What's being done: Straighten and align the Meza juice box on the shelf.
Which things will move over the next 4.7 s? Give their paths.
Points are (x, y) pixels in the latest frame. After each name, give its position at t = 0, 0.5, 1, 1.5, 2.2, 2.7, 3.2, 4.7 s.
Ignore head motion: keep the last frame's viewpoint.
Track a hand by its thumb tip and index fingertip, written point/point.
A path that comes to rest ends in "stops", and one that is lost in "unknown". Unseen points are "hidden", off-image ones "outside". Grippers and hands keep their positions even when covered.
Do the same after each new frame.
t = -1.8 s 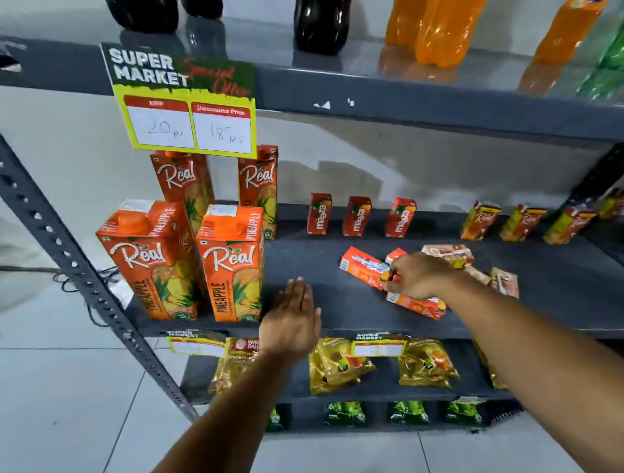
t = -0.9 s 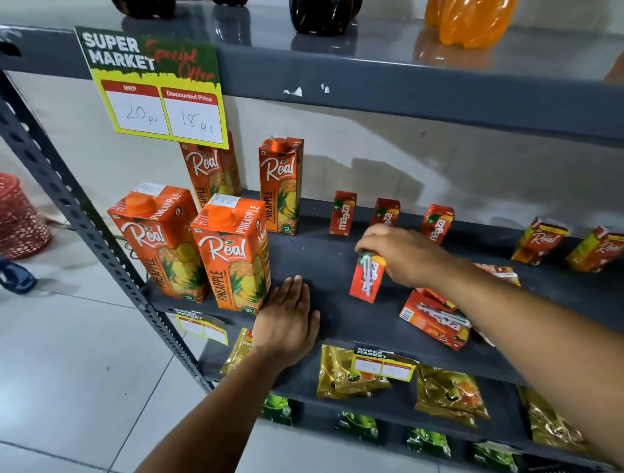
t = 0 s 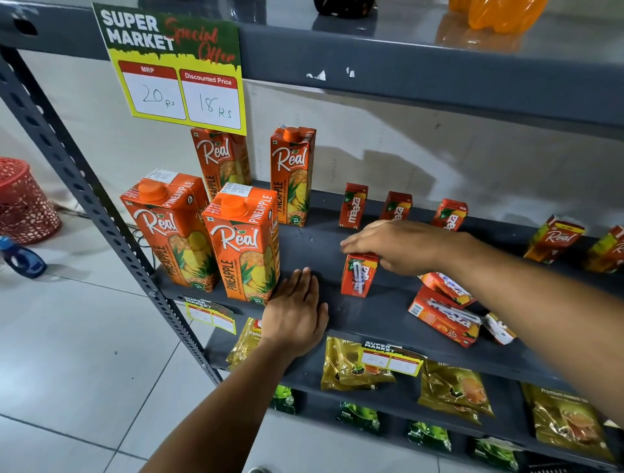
small red Maaza juice box: (447, 287) (447, 287) (447, 287) (447, 281) (413, 270) (410, 279) (408, 278) (405, 276)
small red Maaza juice box: (446, 316) (446, 316) (446, 316) (446, 316) (446, 316) (446, 316) (446, 316) (455, 287)
right hand: (380, 256)/(339, 244) (367, 271)/(345, 247) (358, 271)/(354, 236) (446, 296)/(461, 282) (434, 258)/(395, 248) (437, 263)/(389, 247) (421, 281)/(394, 253) (459, 282)/(431, 261)

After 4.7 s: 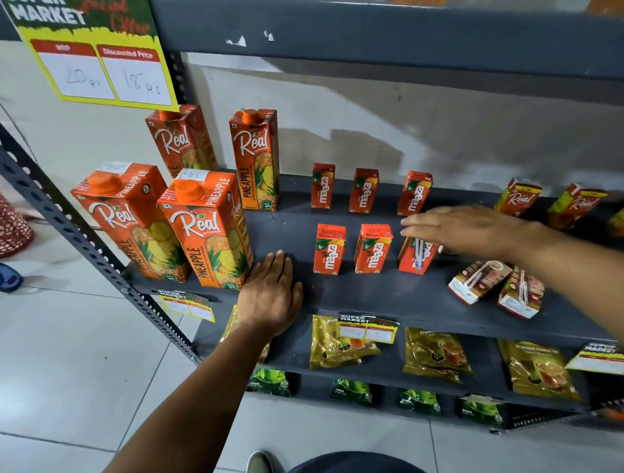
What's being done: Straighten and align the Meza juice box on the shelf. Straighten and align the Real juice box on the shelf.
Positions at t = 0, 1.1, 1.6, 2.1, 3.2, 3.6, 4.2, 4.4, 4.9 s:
small Real juice box: (522, 292) (522, 292) (522, 292) (518, 297) (551, 250) (546, 247) (536, 244) (535, 246) (565, 262)
left hand: (296, 284)/(281, 267) (295, 281)/(280, 266) (446, 314)/(427, 293) (443, 311)/(420, 293) (440, 309)/(418, 290) stops
right hand: (420, 248)/(396, 231) (474, 231)/(458, 193) (556, 285)/(528, 265) (528, 297)/(493, 283) (558, 261)/(581, 243) (556, 252)/(555, 222) (562, 244)/(525, 219) (578, 235)/(531, 229) (564, 241)/(561, 241)

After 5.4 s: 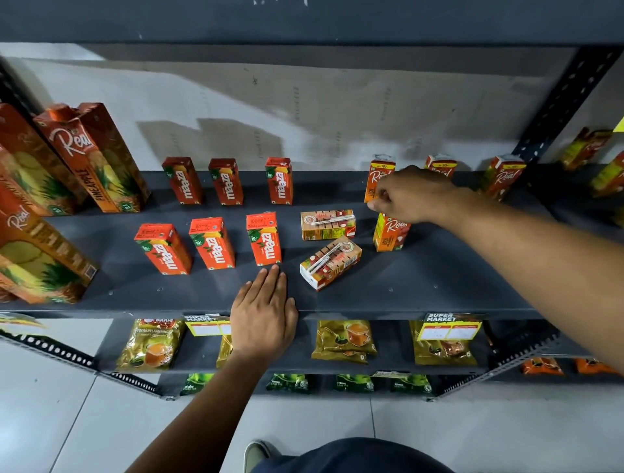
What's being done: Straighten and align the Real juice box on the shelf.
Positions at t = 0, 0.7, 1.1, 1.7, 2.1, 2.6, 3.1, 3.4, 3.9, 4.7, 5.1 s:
small Real juice box: (331, 262) (320, 270) (437, 241) (447, 221) (451, 228) (465, 230) stops
small Real juice box: (328, 224) (328, 224) (328, 224) (328, 224) (328, 224) (328, 224) (328, 224) (328, 224) (326, 225) (536, 178) (533, 197)
left hand: (288, 297)/(277, 279) (288, 298)/(279, 279) (317, 295)/(307, 281) (355, 284)/(337, 263) (355, 284)/(338, 262) (356, 284)/(339, 262) (354, 284)/(338, 263) (338, 287)/(317, 269) (332, 286)/(313, 268) (360, 278)/(343, 252) (359, 280)/(341, 256)
right hand: (370, 205)/(377, 199) (323, 275)/(292, 247) (427, 239)/(448, 202) (453, 205)/(467, 175) (463, 236)/(438, 218) (457, 220)/(459, 203) (453, 226)/(467, 204) (391, 186)/(391, 163) (350, 225)/(342, 216) (553, 154)/(565, 153) unknown

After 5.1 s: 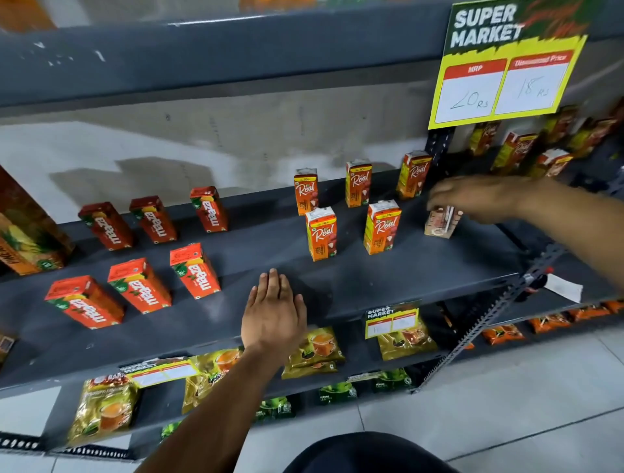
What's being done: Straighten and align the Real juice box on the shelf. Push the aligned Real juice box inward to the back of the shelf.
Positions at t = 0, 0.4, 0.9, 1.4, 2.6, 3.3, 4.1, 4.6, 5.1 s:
small Real juice box: (322, 234) (322, 234) (322, 234) (322, 234) (354, 231) (351, 233) (368, 247) (376, 266) (374, 266)
small Real juice box: (381, 227) (381, 227) (381, 227) (381, 227) (383, 226) (385, 224) (405, 237) (422, 256) (423, 256)
small Real juice box: (427, 187) (432, 201) (438, 215) (439, 215) (411, 222) (413, 219) (436, 231) (458, 250) (459, 251)
left hand: (297, 293)/(279, 272) (297, 292)/(281, 272) (297, 292)/(280, 272) (296, 293)/(279, 273) (334, 213)/(344, 217) (332, 215)/(341, 219) (350, 231)/(363, 237) (359, 246)/(367, 251) (359, 246)/(368, 252)

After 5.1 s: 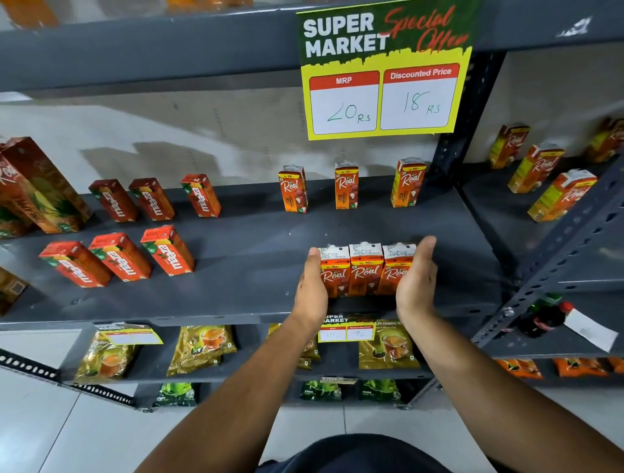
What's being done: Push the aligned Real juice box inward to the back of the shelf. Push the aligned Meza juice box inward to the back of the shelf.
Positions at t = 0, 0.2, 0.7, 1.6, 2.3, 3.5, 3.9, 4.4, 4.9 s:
small red Maaza juice box: (75, 264) (75, 264) (75, 264) (75, 264) (75, 264) (100, 261) (99, 261) (96, 265) (93, 272)
small red Maaza juice box: (120, 257) (120, 257) (120, 257) (120, 257) (120, 257) (121, 257) (119, 259) (117, 263) (114, 270)
small red Maaza juice box: (168, 250) (168, 250) (168, 250) (168, 250) (167, 250) (130, 253) (128, 255) (125, 259) (122, 267)
small Real juice box: (335, 271) (335, 272) (335, 272) (348, 282) stops
small Real juice box: (366, 269) (365, 269) (365, 269) (326, 270) hidden hidden hidden hidden hidden
small Real juice box: (396, 269) (396, 268) (394, 268) (352, 268) hidden hidden hidden hidden hidden
left hand: (314, 249)/(332, 256) (314, 250)/(333, 257) (314, 250)/(330, 257) (115, 305)/(135, 281) (52, 238)/(77, 242) (72, 237)/(80, 244) (69, 238)/(86, 247) (70, 240)/(84, 251) (68, 245)/(89, 256)
right hand: (429, 239)/(404, 246) (428, 235)/(400, 242) (429, 235)/(404, 245) (221, 283)/(227, 262) (189, 211)/(178, 222) (167, 227)/(153, 242) (159, 229)/(154, 241) (156, 233)/(148, 247) (150, 240)/(142, 256)

